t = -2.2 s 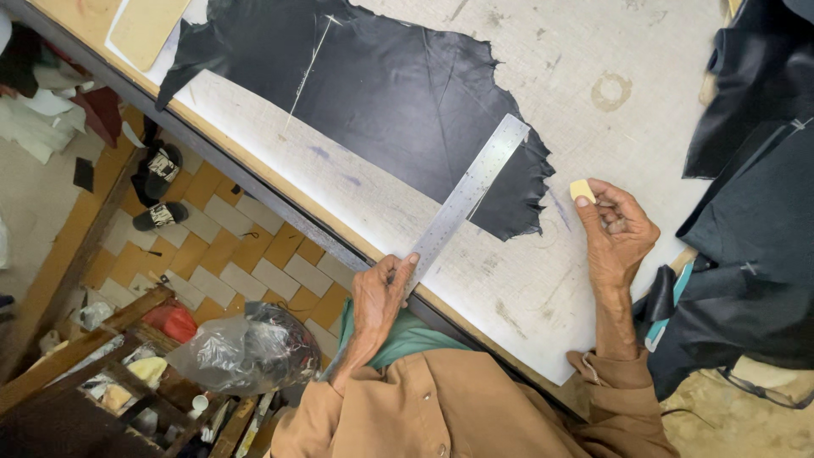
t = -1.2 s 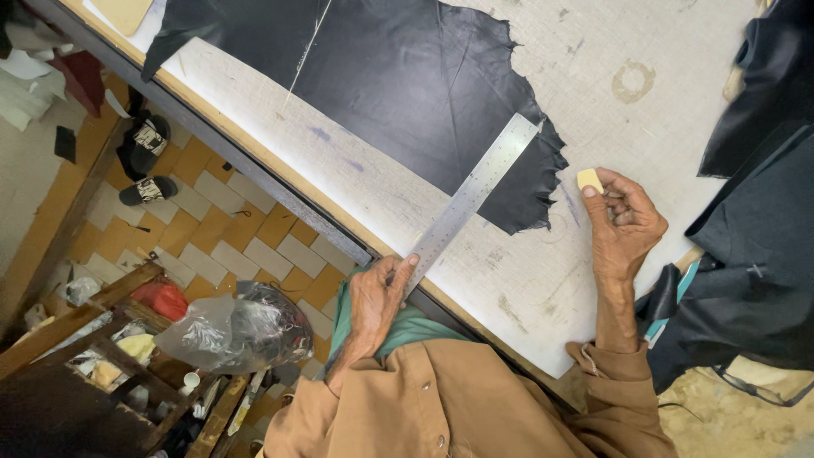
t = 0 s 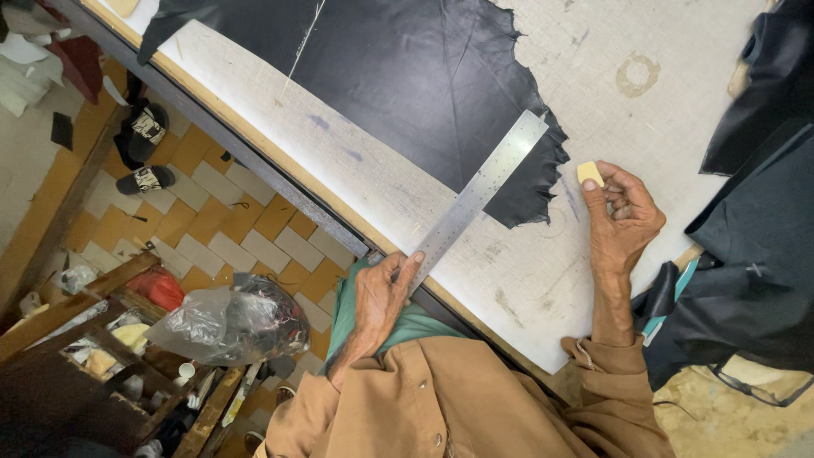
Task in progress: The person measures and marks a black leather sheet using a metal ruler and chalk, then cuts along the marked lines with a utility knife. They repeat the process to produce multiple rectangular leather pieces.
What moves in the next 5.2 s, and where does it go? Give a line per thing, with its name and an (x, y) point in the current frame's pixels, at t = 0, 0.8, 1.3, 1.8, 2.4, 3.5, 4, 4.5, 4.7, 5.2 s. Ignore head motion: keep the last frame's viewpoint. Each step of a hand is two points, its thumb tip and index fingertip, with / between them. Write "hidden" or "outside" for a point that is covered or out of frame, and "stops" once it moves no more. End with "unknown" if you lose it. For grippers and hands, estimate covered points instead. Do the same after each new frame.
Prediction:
metal ruler: (472, 198) (463, 202) (461, 202) (449, 197) (373, 109) (425, 88) (409, 85) (421, 92) (427, 95) (419, 80)
yellow chalk piece: (589, 173) (565, 120) (530, 105) (641, 266) hidden (558, 207) (553, 213) (558, 212) (561, 213) (491, 80)
left hand: (420, 257)/(416, 274) (416, 257)/(410, 278) (418, 257)/(410, 280) (396, 251)/(386, 273) (433, 134)/(418, 117) outside outside outside outside (357, 82)/(364, 41)
right hand: (586, 181)/(602, 166) (566, 131)/(576, 110) (541, 119)/(538, 102) (636, 267)/(651, 250) (508, 203)/(543, 178) (541, 175)/(580, 154) (538, 181)/(572, 160) (543, 180)/(577, 158) (545, 181)/(578, 160) (487, 73)/(497, 63)

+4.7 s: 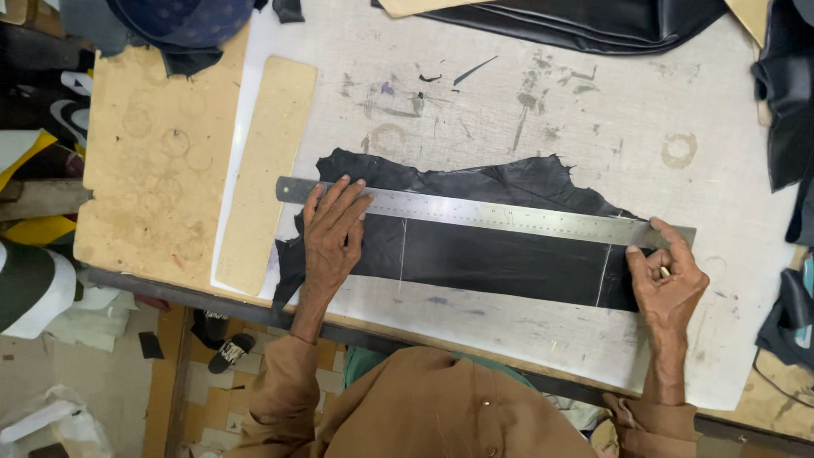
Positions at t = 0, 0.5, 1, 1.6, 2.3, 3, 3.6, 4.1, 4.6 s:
metal ruler: (483, 215) (478, 214) (481, 214) (464, 216) (468, 213) (443, 127) (445, 99) stops
yellow chalk piece: (664, 271) (559, 208) (413, 186) (463, 194) (757, 247) stops
chalk-marked black leather sheet: (502, 248) (502, 248) (502, 248) (502, 248) (502, 248) (502, 248) (513, 257) (520, 247) (539, 247)
teal utility knife: (809, 282) (809, 282) (809, 282) (809, 282) (809, 282) (809, 282) (809, 282) (765, 300) (764, 305)
dark leather remnant: (791, 324) (791, 324) (791, 324) (791, 324) (791, 324) outside outside outside outside
left hand: (359, 214)/(369, 198) (450, 256)/(441, 223) (472, 267)/(453, 233) (469, 267)/(453, 229) (408, 215)/(424, 192) (372, 149)/(372, 134) (583, 255)/(599, 228) (596, 219)/(599, 188) (613, 216)/(612, 210)
right hand: (633, 250)/(654, 222) (556, 207)/(562, 197) (425, 195)/(413, 179) (485, 210)/(468, 192) (766, 268)/(798, 257) outside outside (746, 307)/(764, 312) (743, 314)/(745, 306)

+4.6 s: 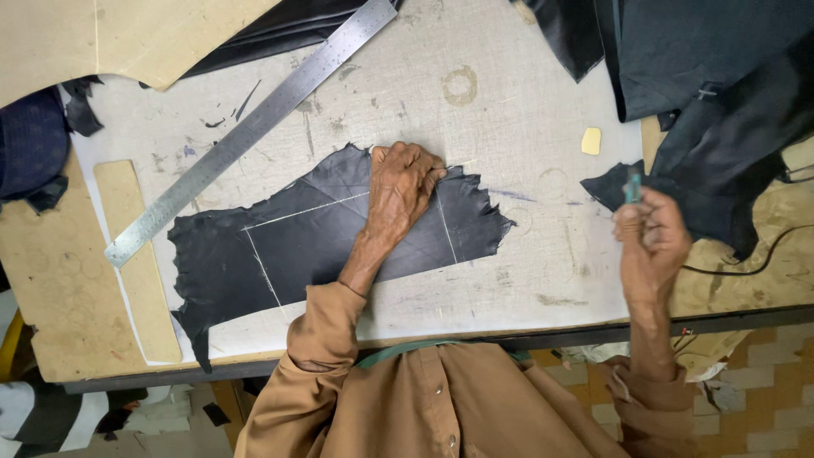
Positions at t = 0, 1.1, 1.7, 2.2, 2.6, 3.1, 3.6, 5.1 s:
teal utility knife: (632, 193) (456, 198) stops
right hand: (627, 208)/(630, 199) (457, 199)/(460, 186) (457, 194)/(460, 180) (454, 192)/(457, 175) (454, 193)/(457, 176) (453, 192)/(457, 172) (455, 189)/(458, 177) (455, 189)/(460, 179)

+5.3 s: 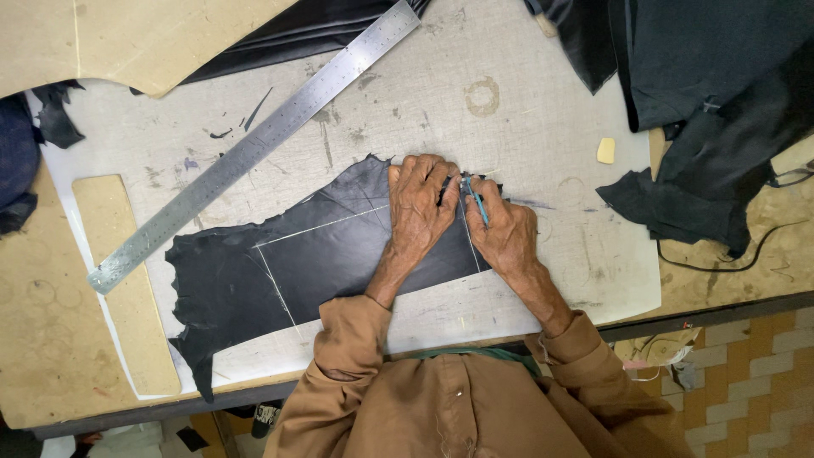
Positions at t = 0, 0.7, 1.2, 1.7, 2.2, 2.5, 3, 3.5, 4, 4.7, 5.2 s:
teal utility knife: (480, 206) (482, 198) (505, 170) (491, 177) (477, 170) (486, 161) (485, 158) (486, 161) (489, 160) (511, 169) (542, 161)
left hand: (457, 179)/(454, 168) (459, 180)/(452, 168) (437, 232)/(434, 214) (469, 240)/(463, 209) (483, 249)/(474, 207) (481, 252)/(466, 207) (467, 244)/(451, 210) (449, 191)/(435, 160) (450, 174)/(440, 171) (447, 173)/(443, 166) (442, 173)/(440, 165)
right hand: (472, 198)/(475, 188) (474, 195)/(478, 182) (495, 178)/(496, 170) (474, 191)/(482, 175) (461, 176)/(479, 172) (463, 176)/(478, 170) (467, 171)/(484, 170) (462, 169)/(483, 167) (468, 172)/(483, 168) (490, 174)/(465, 176) (492, 171)/(485, 170)

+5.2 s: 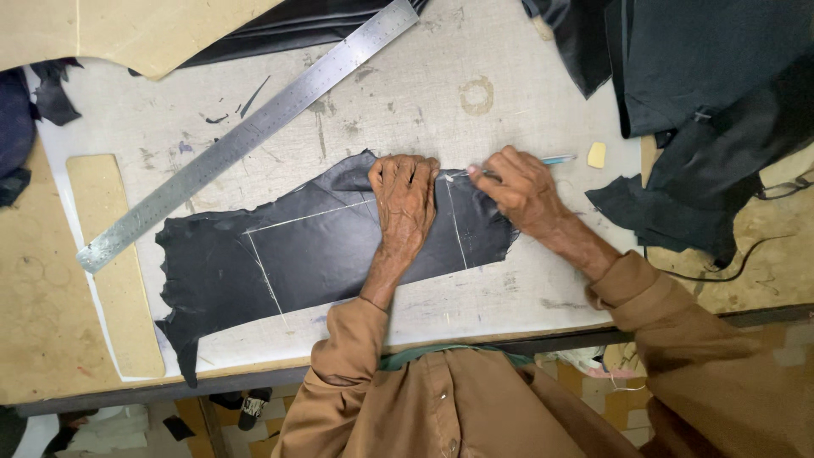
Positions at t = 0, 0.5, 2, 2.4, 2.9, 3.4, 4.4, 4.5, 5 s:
chalk-marked black leather sheet: (354, 247) (351, 247) (353, 244) (356, 239) (365, 246) (365, 246) (369, 242) stops
teal utility knife: (534, 163) (540, 218) (482, 232) (493, 293) (565, 282) (471, 236) (318, 213) (325, 211) (343, 207)
small black leather offcut: hidden hidden hidden (494, 204) (362, 346) hidden hidden hidden hidden
left hand: (434, 169)/(433, 161) (428, 161)/(422, 145) (464, 188)/(479, 174) (468, 167)/(469, 160) (359, 353)/(359, 331) (314, 313)/(286, 286) (278, 243)/(247, 217) stops
right hand: (485, 170)/(478, 169) (534, 192)/(538, 182) (474, 228)/(477, 207) (493, 304)/(495, 282) (558, 265)/(554, 249) (468, 245)/(465, 226) (294, 224)/(266, 222) (296, 226)/(267, 221) (303, 223)/(279, 216)

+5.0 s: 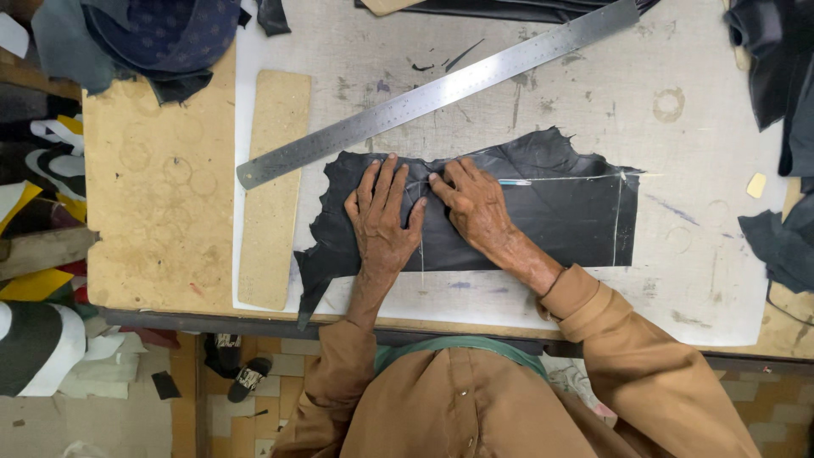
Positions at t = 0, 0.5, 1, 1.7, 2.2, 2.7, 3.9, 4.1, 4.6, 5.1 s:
chalk-marked black leather sheet: (521, 220) (510, 227) (504, 221) (517, 216) (524, 222) stops
teal utility knife: (502, 182) (558, 181) (590, 183) (713, 191) (600, 257) (502, 265) (429, 219) (433, 304) (710, 269) (757, 234)
large jagged black leather offcut: hidden hidden hidden hidden (405, 151) (319, 162) (340, 165) (338, 167) (348, 192) (277, 171)
left hand: (423, 202)/(404, 169) (457, 203)/(451, 170) (466, 201)/(458, 175) (499, 172)/(494, 141) (401, 120)/(404, 104) (377, 181)/(391, 164) (410, 181)/(435, 183) (410, 183)/(434, 184) (342, 271)/(307, 234) (179, 152)/(202, 147)
right hand: (452, 189)/(434, 176) (507, 185)/(489, 173) (540, 183)/(521, 172) (717, 200)/(715, 192) (602, 241)/(611, 234) (496, 247)/(503, 234) (427, 226)/(429, 207) (430, 304)/(428, 288) (706, 286)/(693, 285) (763, 242)/(763, 228)

